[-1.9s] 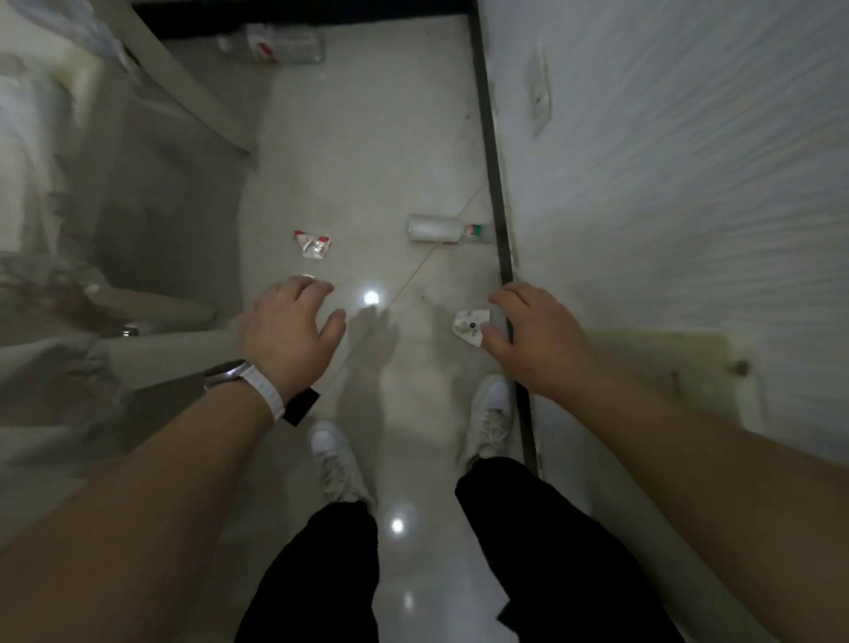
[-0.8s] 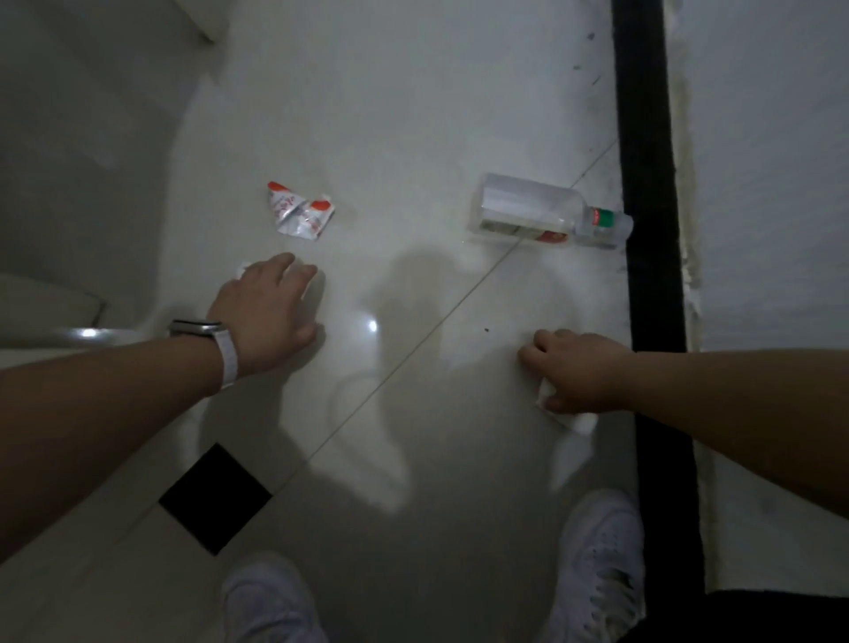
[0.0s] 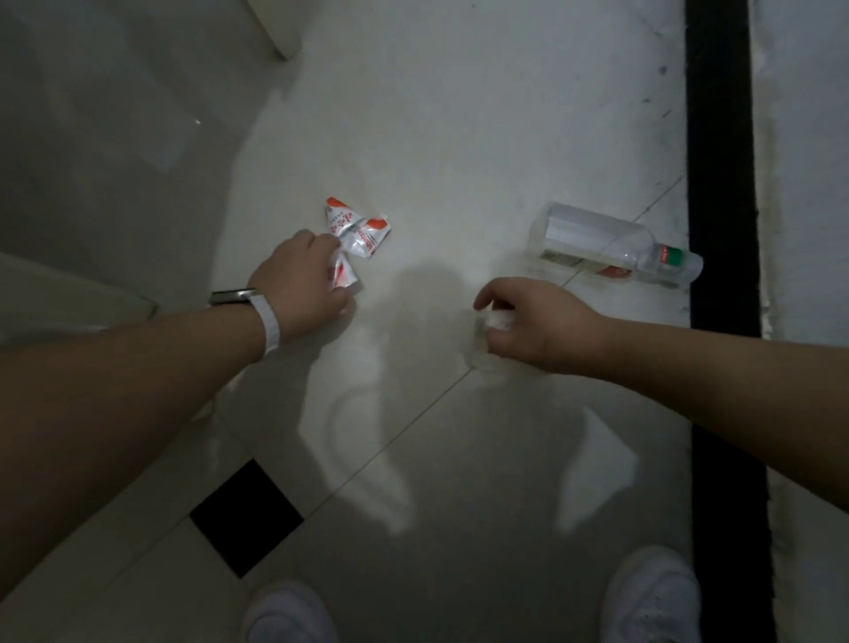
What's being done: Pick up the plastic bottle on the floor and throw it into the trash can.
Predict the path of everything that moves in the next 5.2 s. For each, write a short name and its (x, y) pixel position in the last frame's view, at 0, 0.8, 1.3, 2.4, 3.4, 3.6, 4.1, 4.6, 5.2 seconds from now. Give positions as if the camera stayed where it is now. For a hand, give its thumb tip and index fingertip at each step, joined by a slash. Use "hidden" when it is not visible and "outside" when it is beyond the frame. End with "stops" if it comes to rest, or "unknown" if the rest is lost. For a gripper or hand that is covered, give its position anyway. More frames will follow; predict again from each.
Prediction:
red and white wrappers: (352, 245) (357, 249) (371, 275) hidden hidden hidden hidden hidden hidden
flattened white paper cup: (494, 334) (498, 294) (502, 271) hidden hidden hidden hidden hidden hidden
left hand: (349, 294)/(331, 255) (359, 254)/(346, 217) (386, 264)/(353, 274) unknown
right hand: (485, 328)/(473, 300) (508, 314)/(514, 304) (502, 279)/(510, 273) unknown

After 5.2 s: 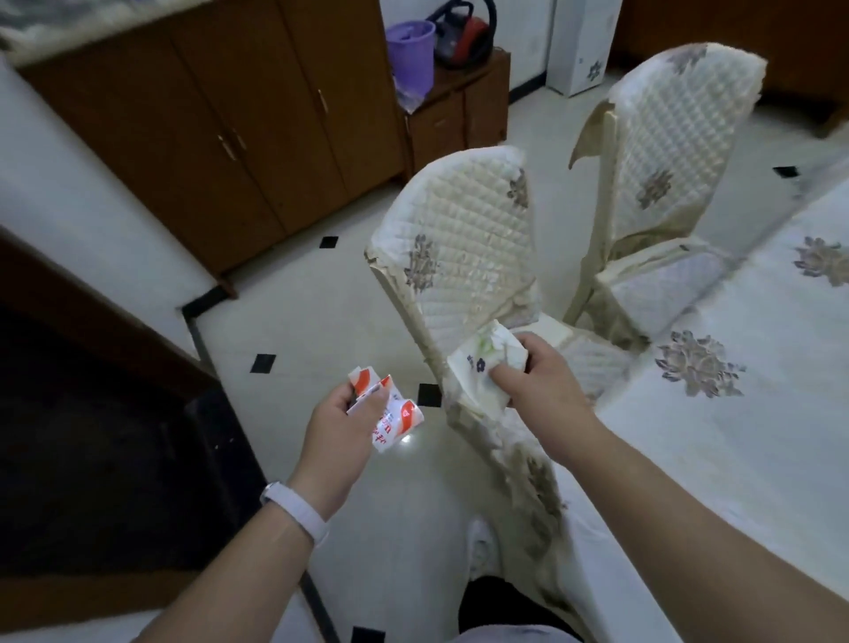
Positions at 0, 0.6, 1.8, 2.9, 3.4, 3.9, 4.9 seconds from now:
red and white wrappers: (389, 410) (232, 276) (243, 107) (387, 6) outside outside outside
flattened white paper cup: (486, 366) (298, 233) (296, 97) outside outside outside outside
left hand: (387, 386)/(394, 390) (224, 259)/(230, 259) (242, 96)/(244, 95) outside outside outside outside
right hand: (489, 365)/(486, 346) (302, 232)/(298, 226) (300, 100)/(297, 92) (415, 1)/outside (495, 0)/outside outside outside

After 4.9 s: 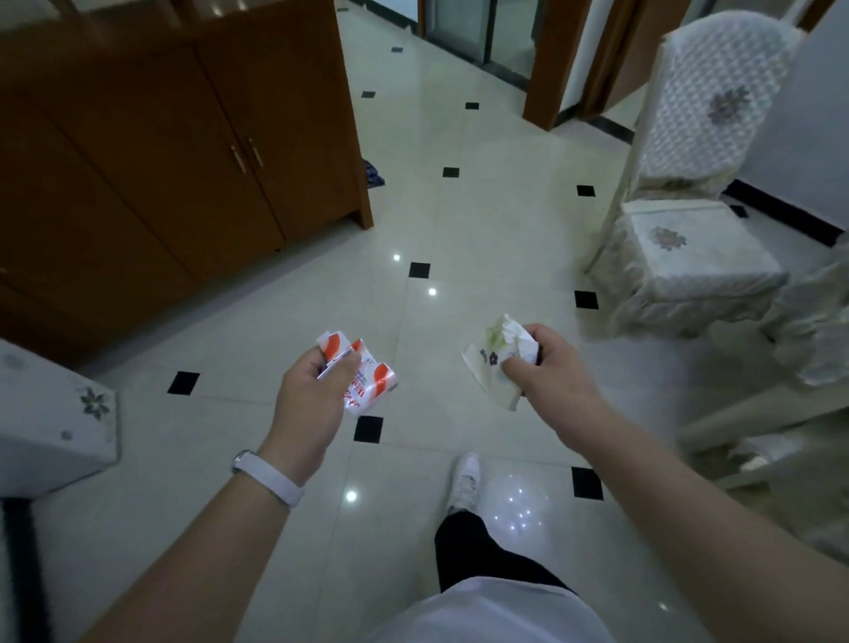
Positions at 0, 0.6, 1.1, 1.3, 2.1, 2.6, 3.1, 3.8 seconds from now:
red and white wrappers: (362, 373) (421, 178) (440, 73) (454, 36) outside outside outside outside
flattened white paper cup: (499, 361) (508, 174) (519, 94) (529, 59) (621, 0) outside outside outside
left hand: (354, 354)/(361, 353) (412, 162)/(410, 166) (440, 70)/(443, 77) (455, 36)/(458, 42) outside outside outside outside
right hand: (505, 364)/(503, 351) (514, 165)/(513, 158) (519, 80)/(519, 74) (530, 45)/(530, 41) outside outside outside outside

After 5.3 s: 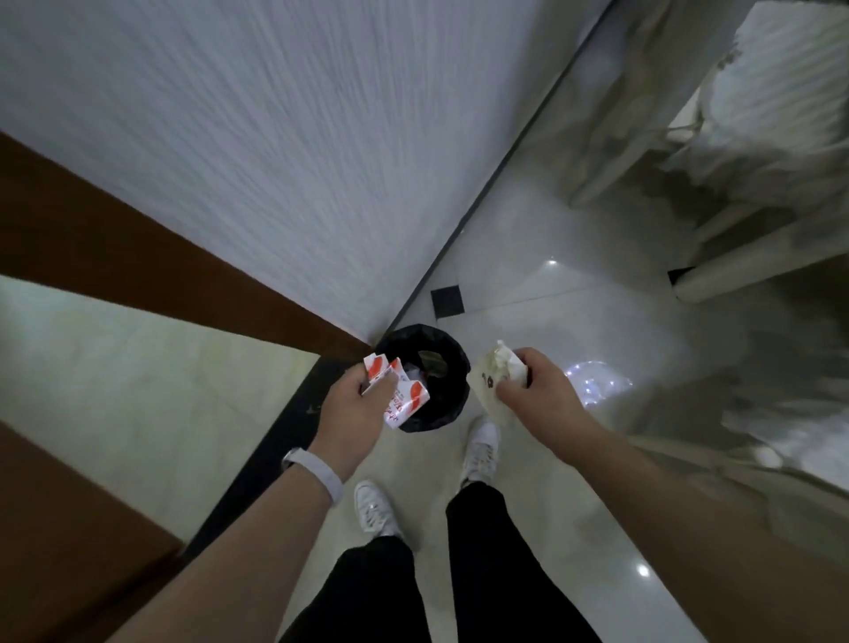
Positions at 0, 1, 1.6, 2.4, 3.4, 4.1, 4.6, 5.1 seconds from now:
red and white wrappers: (399, 391) (422, 388) hidden hidden hidden hidden hidden hidden
flattened white paper cup: (496, 378) (431, 361) hidden hidden hidden hidden hidden hidden
left hand: (393, 371)/(392, 364) (415, 381)/(408, 378) (445, 344)/(447, 322) outside unknown
right hand: (500, 384)/(498, 366) (447, 395)/(448, 378) (470, 357)/(484, 348) outside unknown

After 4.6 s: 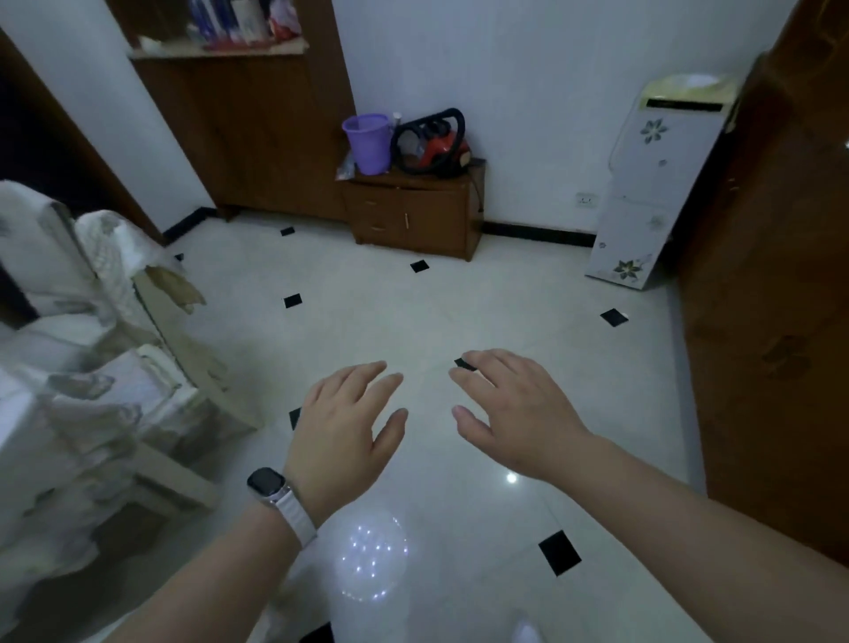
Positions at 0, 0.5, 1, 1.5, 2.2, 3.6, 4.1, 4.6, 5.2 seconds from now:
left hand: (397, 409)/(390, 380) (343, 291)/(336, 276) (266, 209)/(264, 200) (244, 173)/(239, 166) (224, 136)/(219, 131) (147, 101)/(142, 101) (104, 106)/(98, 107) (42, 108)/(35, 107) outside
right hand: (462, 404)/(463, 373) (390, 272)/(391, 260) (299, 197)/(306, 191) (271, 161)/(272, 159) (243, 128)/(241, 127) (160, 92)/(158, 94) (115, 98)/(114, 99) (52, 95)/(49, 98) outside

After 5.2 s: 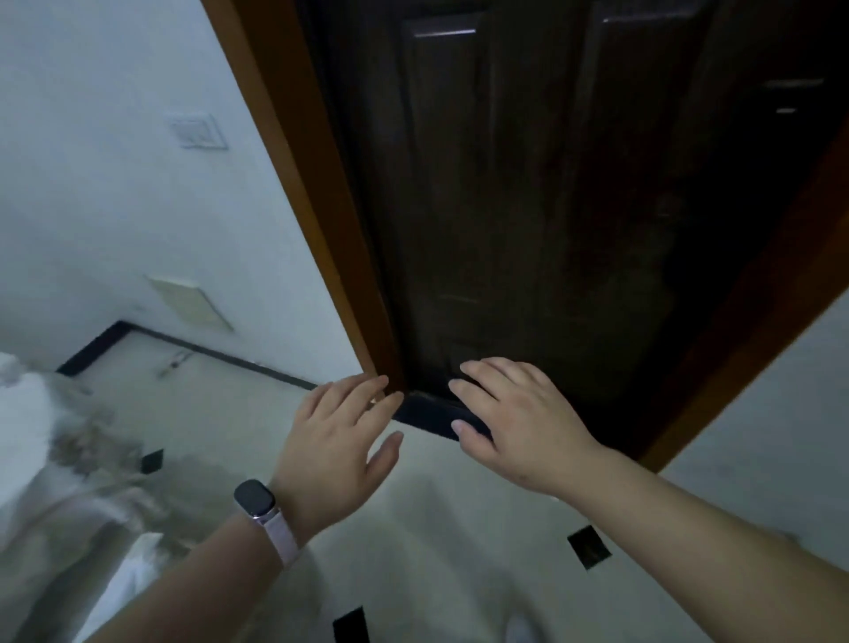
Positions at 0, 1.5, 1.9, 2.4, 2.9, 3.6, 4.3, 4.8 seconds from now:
left hand: (394, 434)/(389, 403) (94, 289)/(85, 285) (52, 258)/(44, 258) (25, 257)/(20, 261) outside outside (39, 320)/(40, 324) (96, 374)/(97, 377)
right hand: (461, 422)/(460, 387) (143, 260)/(145, 256) (87, 238)/(91, 238) (70, 237)/(74, 237) (20, 232)/(28, 233) (13, 240)/(26, 244) (84, 310)/(95, 312) (146, 360)/(146, 360)

